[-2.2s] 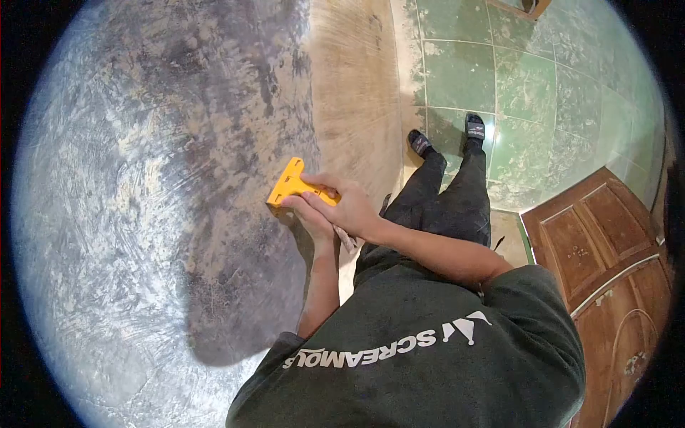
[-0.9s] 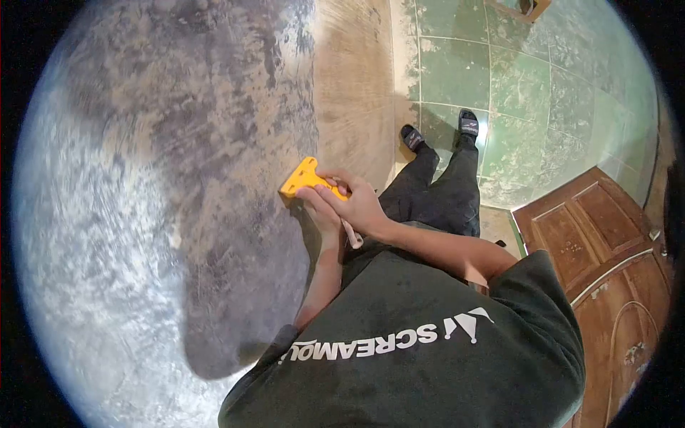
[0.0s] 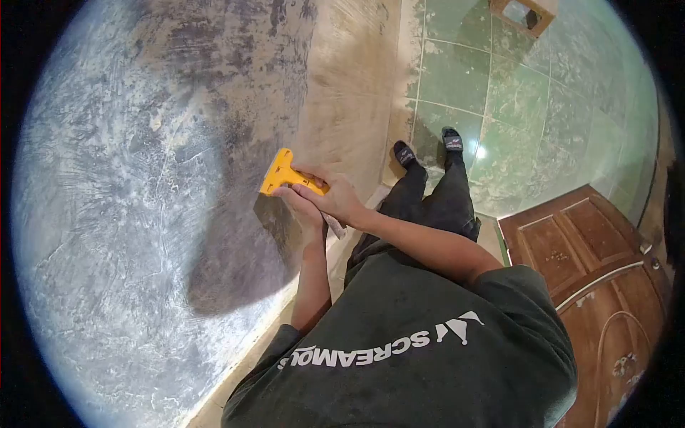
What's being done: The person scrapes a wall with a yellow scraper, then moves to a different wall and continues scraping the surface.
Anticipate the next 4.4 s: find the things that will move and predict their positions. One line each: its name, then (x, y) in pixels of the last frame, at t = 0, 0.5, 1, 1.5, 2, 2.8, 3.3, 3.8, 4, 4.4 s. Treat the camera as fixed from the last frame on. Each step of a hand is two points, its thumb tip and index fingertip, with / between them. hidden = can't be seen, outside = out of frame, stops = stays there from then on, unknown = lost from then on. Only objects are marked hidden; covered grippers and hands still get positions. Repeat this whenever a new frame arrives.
yellow scraper: (285, 175) (271, 165) (274, 144) (294, 94) (278, 143) (298, 101) (280, 139) (310, 76) (292, 114) (273, 138)
rolled pale sandpaper: (335, 226) (318, 220) (324, 198) (329, 145) (322, 198) (334, 160) (321, 198) (338, 130) (333, 177) (313, 202)
left hand: (270, 190)/(293, 168) (257, 180)/(291, 164) (261, 160)/(296, 143) (279, 96)/(311, 97) (262, 153)/(294, 138) (283, 109)/(321, 110) (263, 149)/(295, 141) (300, 79)/(325, 90) (273, 126)/(315, 121) (253, 149)/(291, 144)
right hand: (299, 187)/(300, 167) (283, 180)/(285, 159) (286, 154)/(288, 139) (305, 104)/(309, 99) (290, 154)/(291, 140) (308, 114)/(315, 101) (291, 150)/(294, 137) (320, 77)/(324, 74) (306, 129)/(313, 114) (285, 153)/(287, 135)

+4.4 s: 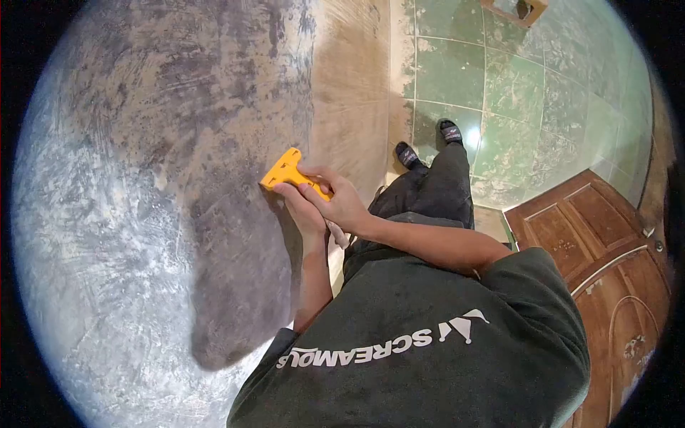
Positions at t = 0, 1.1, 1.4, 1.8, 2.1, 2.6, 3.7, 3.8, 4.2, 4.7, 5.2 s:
yellow scraper: (288, 172) (280, 167) (277, 143) (302, 79) (293, 160) (291, 176) (295, 177) (296, 170) (319, 110) (299, 177) (302, 147)
rolled pale sandpaper: (338, 235) (339, 235) (333, 215) (342, 132) (342, 220) (344, 236) (344, 234) (344, 229) (346, 161) (348, 233) (345, 207)
left hand: (269, 187)/(306, 174) (265, 183)/(306, 166) (259, 156)/(292, 137) (289, 80)/(323, 82) (275, 173)/(307, 158) (273, 197)/(294, 174) (284, 190)/(311, 180) (282, 183)/(315, 169) (304, 113)/(319, 114) (280, 189)/(318, 175) (286, 157)/(322, 155)
right hand: (303, 188)/(302, 167) (301, 185)/(298, 158) (291, 150)/(292, 133) (315, 88)/(319, 82) (309, 174)/(307, 154) (308, 190)/(307, 173) (309, 192)/(311, 174) (309, 183)/(311, 168) (327, 120)/(334, 112) (314, 190)/(315, 171) (315, 155)/(319, 143)

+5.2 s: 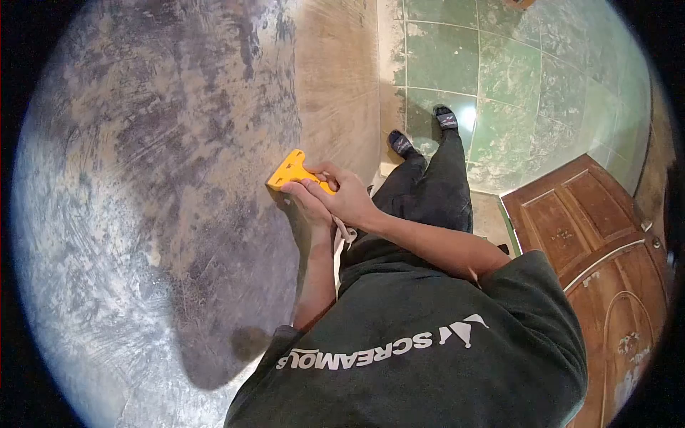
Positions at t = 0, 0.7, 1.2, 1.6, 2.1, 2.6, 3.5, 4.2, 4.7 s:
yellow scraper: (293, 172) (292, 205) (295, 169) (298, 203) (298, 198) (301, 184) (307, 186) (313, 186) (309, 168)
rolled pale sandpaper: (344, 230) (343, 259) (338, 229) (346, 257) (344, 252) (346, 239) (355, 237) (360, 231) (353, 219)
left hand: (277, 185)/(315, 176) (276, 223)/(314, 209) (278, 182)/(315, 177) (285, 219)/(319, 209) (289, 210)/(316, 207) (295, 194)/(316, 194) (297, 200)/(328, 192) (301, 201)/(333, 192) (299, 184)/(329, 177)
right hand: (307, 182)/(310, 166) (307, 220)/(308, 201) (305, 185)/(309, 172) (313, 217)/(313, 200) (311, 214)/(312, 198) (314, 198)/(319, 184) (321, 200)/(323, 188) (327, 202)/(328, 186) (324, 180)/(325, 168)

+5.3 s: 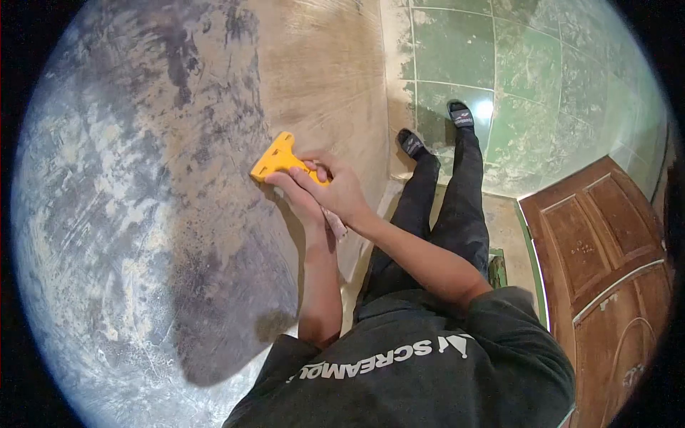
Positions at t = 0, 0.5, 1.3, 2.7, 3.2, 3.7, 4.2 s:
yellow scraper: (280, 159) (293, 169) (383, 135) (233, 205) (224, 195) (229, 205) (221, 217)
rolled pale sandpaper: (336, 225) (356, 242) hidden (302, 252) (296, 246) (299, 256) (290, 267)
left hand: (262, 175)/(308, 167) (277, 187)/(323, 175) (357, 168)/(388, 169) (233, 216)/(259, 194) (221, 203)/(248, 183) (223, 210)/(253, 186) (203, 227)/(234, 195)
right hand: (296, 174)/(302, 158) (311, 181)/(314, 166) (373, 174)/(391, 140) (262, 224)/(243, 192) (258, 220)/(239, 185) (259, 227)/(242, 190) (252, 243)/(233, 207)

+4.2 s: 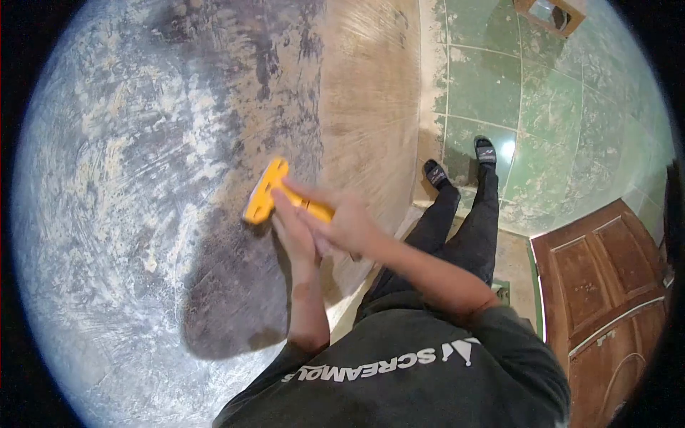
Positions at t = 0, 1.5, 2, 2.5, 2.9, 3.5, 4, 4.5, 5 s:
yellow scraper: (276, 193) (281, 188) (278, 173) (282, 185) (272, 200) (272, 190) (272, 192) (273, 194) (275, 189)
rolled pale sandpaper: (323, 245) (324, 236) (324, 219) (329, 228) (317, 248) (311, 237) (312, 240) (315, 245) (316, 234)
left hand: (259, 197)/(288, 180) (277, 186)/(306, 195) (277, 171)/(304, 167) (273, 180)/(303, 184) (268, 190)/(296, 186) (264, 186)/(294, 192) (262, 187)/(296, 197) (263, 192)/(298, 196) (274, 187)/(302, 188)
right hand: (299, 216)/(289, 186) (303, 215)/(297, 187) (300, 191)/(293, 165) (303, 201)/(295, 179) (294, 212)/(285, 184) (292, 214)/(287, 187) (293, 211)/(290, 183) (296, 216)/(295, 191) (297, 211)/(294, 188)

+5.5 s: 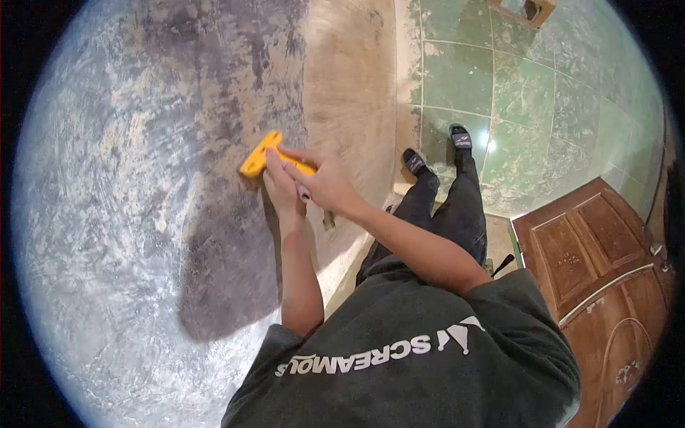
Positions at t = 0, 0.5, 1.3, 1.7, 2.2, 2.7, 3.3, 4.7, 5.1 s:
yellow scraper: (269, 154) (274, 157) (273, 159) (276, 162) (273, 157) (272, 157) (279, 148) (312, 131) (297, 108)
rolled pale sandpaper: (303, 193) (314, 193) (316, 194) (317, 195) (313, 193) (310, 193) (317, 181) (337, 188) (324, 150)
left hand: (264, 151)/(288, 156) (269, 154)/(295, 162) (275, 160)/(300, 169) (270, 158)/(297, 166) (268, 153)/(294, 159) (269, 154)/(293, 166) (275, 148)/(299, 155) (303, 155)/(327, 151) (286, 114)/(317, 107)
right hand: (285, 165)/(283, 152) (293, 167)/(287, 152) (296, 171)/(288, 156) (293, 167)/(288, 153) (292, 167)/(285, 152) (289, 171)/(283, 157) (298, 158)/(293, 146) (324, 150)/(322, 129) (313, 118)/(310, 103)

